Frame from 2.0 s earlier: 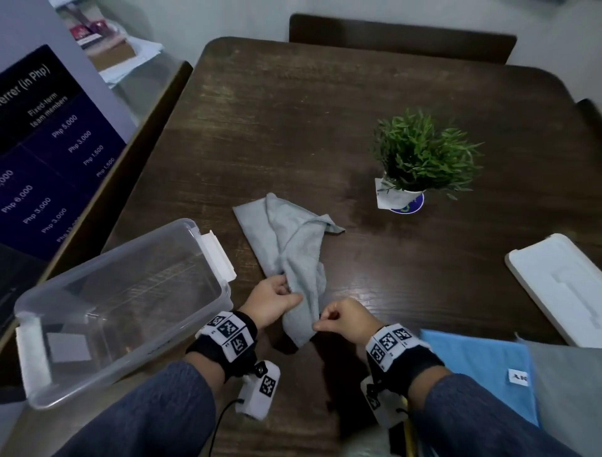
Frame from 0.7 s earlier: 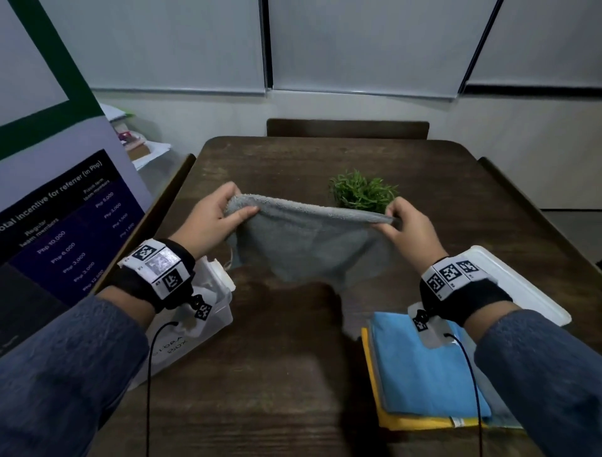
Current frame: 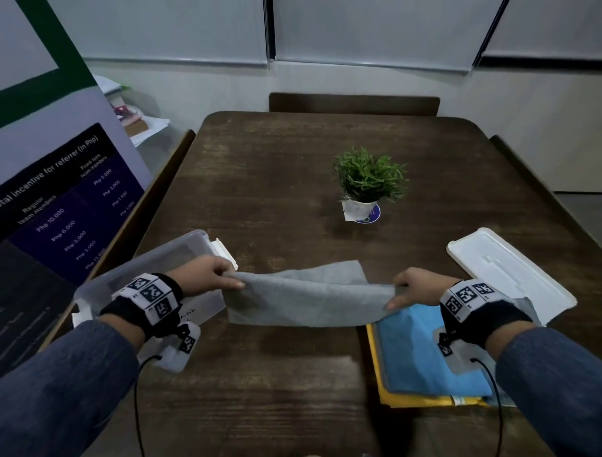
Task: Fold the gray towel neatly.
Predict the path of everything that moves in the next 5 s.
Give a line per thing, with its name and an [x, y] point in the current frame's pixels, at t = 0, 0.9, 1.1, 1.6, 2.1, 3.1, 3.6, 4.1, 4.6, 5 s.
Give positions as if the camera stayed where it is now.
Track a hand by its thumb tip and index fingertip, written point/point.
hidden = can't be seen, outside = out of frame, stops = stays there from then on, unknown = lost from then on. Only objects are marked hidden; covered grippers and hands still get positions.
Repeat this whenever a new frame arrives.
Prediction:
gray towel: [309, 299] [307, 301] [306, 301] [307, 302] [322, 274] [327, 228] [317, 237] [290, 219] [263, 260] [290, 250]
left hand: [245, 288]/[229, 287] [258, 287]/[253, 296] [258, 283]/[255, 290] [264, 287]/[258, 294] [273, 260]/[269, 264] [228, 210]/[230, 196] [229, 206]/[227, 205] [207, 160]/[211, 164] [296, 204]/[295, 200] [276, 256]/[275, 234]
right hand: [385, 308]/[397, 301] [363, 271]/[370, 268] [354, 269]/[359, 265] [345, 274]/[352, 268] [379, 252]/[385, 249] [426, 214]/[433, 196] [418, 221]/[431, 216] [398, 220]/[407, 223] [325, 237]/[325, 192] [309, 222]/[303, 204]

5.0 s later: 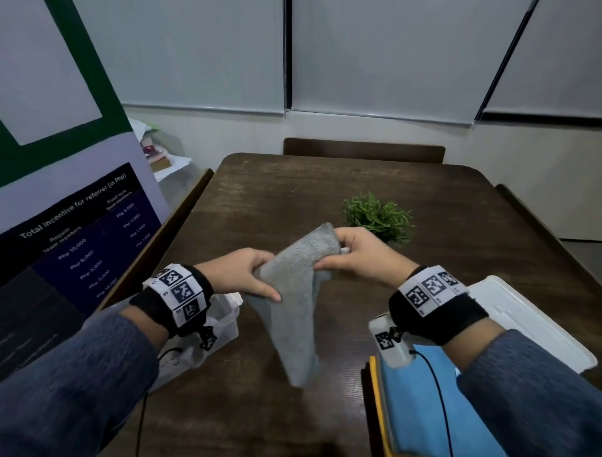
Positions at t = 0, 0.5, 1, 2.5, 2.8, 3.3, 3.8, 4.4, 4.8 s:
gray towel: [296, 294] [312, 244] [308, 343] [307, 350] [309, 354] [327, 349] [428, 389] stops
left hand: [282, 300]/[283, 277] [285, 217]/[280, 219] [278, 361]/[273, 358] [298, 349]/[288, 320] [297, 358]/[276, 338] [317, 342]/[310, 323] [413, 410]/[411, 365] [413, 417]/[402, 371] [348, 312]/[328, 287]
right hand: [316, 268]/[310, 251] [351, 230]/[357, 228] [343, 378]/[353, 371] [306, 356]/[328, 319] [310, 363]/[339, 322] [339, 354]/[356, 318] [447, 397]/[453, 366] [442, 403]/[448, 370] [441, 402]/[448, 371]

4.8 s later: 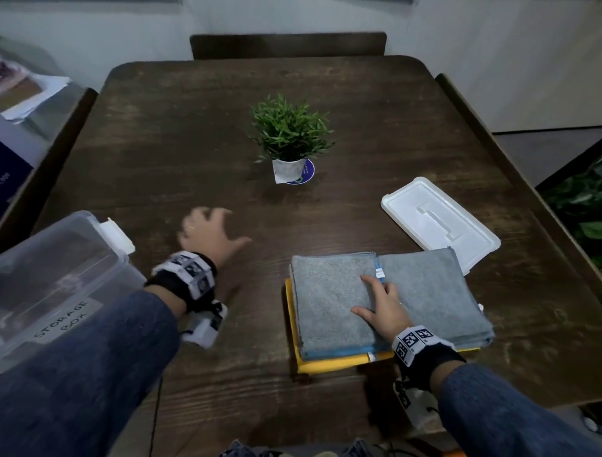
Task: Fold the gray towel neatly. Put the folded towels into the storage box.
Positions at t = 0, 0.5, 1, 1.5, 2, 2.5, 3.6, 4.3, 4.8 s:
gray towel: [335, 302] [335, 302] [335, 302] [335, 302] [340, 302] [340, 299] [336, 272] [335, 269] [286, 252]
clear plastic storage box: [56, 287] [54, 278] [185, 229] [209, 217] stops
left hand: [251, 239]/[227, 216] [156, 244]/[119, 254] [259, 234]/[250, 226] [312, 298]/[285, 284] [326, 320]/[310, 308] [339, 370]/[336, 334] [323, 270]/[295, 249] [320, 265]/[314, 258] [268, 223]/[259, 192]
right hand: [352, 308]/[362, 278] [350, 307]/[360, 277] [349, 307]/[358, 277] [348, 305]/[356, 275] [362, 319]/[367, 297] [381, 362]/[370, 328] [359, 250]/[362, 253] [343, 262]/[338, 230] [284, 257]/[283, 238]

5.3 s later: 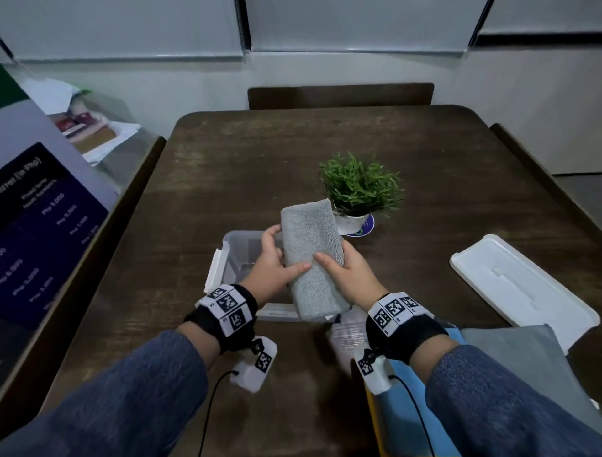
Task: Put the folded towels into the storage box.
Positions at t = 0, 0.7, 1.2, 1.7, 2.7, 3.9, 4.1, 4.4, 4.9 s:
gray towel: [313, 258] [310, 267] [313, 283] [313, 284] [313, 293] [313, 290] [307, 284] [303, 281] [297, 296]
left hand: [312, 263]/[285, 229] [305, 272]/[298, 257] [311, 294]/[308, 271] [305, 308]/[310, 281] [310, 293]/[328, 262] [308, 294]/[310, 269] [302, 290]/[311, 270] [310, 280]/[314, 257] [301, 292]/[312, 275]
right hand: [316, 253]/[319, 242] [327, 247]/[338, 222] [333, 256]/[345, 233] stops

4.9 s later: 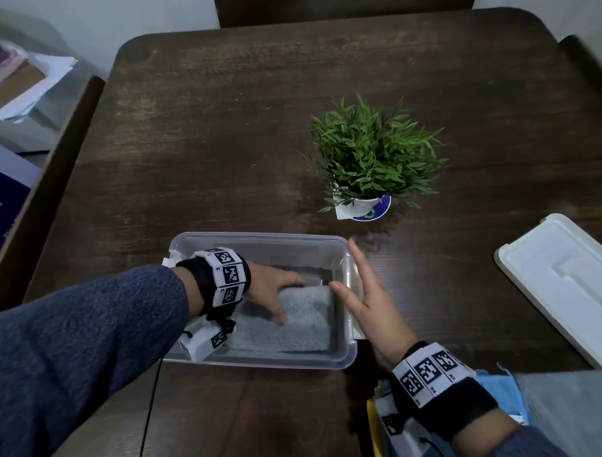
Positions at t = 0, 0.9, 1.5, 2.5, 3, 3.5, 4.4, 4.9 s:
gray towel: [284, 318] [290, 302] [281, 287] [296, 284] [302, 273] [303, 267] [322, 268] [320, 268]
left hand: [287, 323]/[304, 286] [292, 304]/[303, 279] [282, 276]/[306, 226] [285, 293]/[280, 263] [295, 292]/[282, 241] [295, 261]/[272, 227] [303, 291]/[311, 252] [304, 292]/[282, 238]
right hand: [333, 282]/[350, 237] [331, 283]/[349, 238] [326, 286]/[353, 228] [304, 297]/[317, 254] [309, 269]/[329, 241] [324, 256]/[323, 231] [318, 285]/[339, 221] [324, 270]/[336, 236]

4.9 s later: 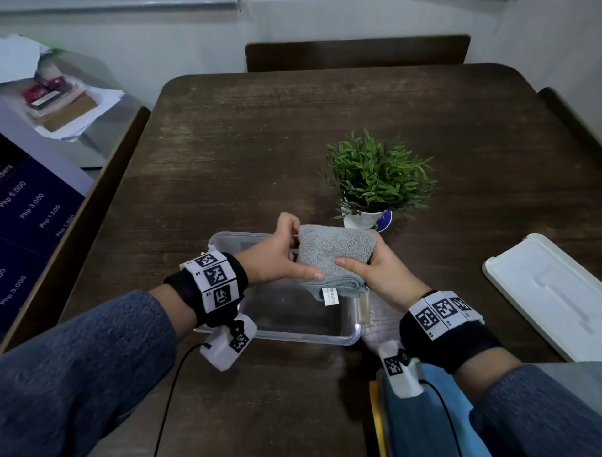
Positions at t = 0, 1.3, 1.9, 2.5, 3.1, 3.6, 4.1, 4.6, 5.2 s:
gray towel: [334, 257] [317, 309] stops
blue towel: [428, 419] [428, 419] [428, 419] [445, 440] [447, 434] [456, 437] [423, 419] [283, 445] [288, 455]
left hand: [322, 274]/[305, 233] [309, 312]/[319, 291] [330, 265]/[324, 257] [409, 416]/[393, 397] [431, 417]/[424, 396] outside [394, 433]/[379, 403] outside/[215, 421] outside
right hand: [336, 261]/[346, 236] [337, 288]/[345, 244] [370, 273]/[375, 242] [454, 424]/[491, 385] [471, 429]/[494, 398] outside/[480, 431] [452, 443]/[464, 397] outside/[335, 403] outside

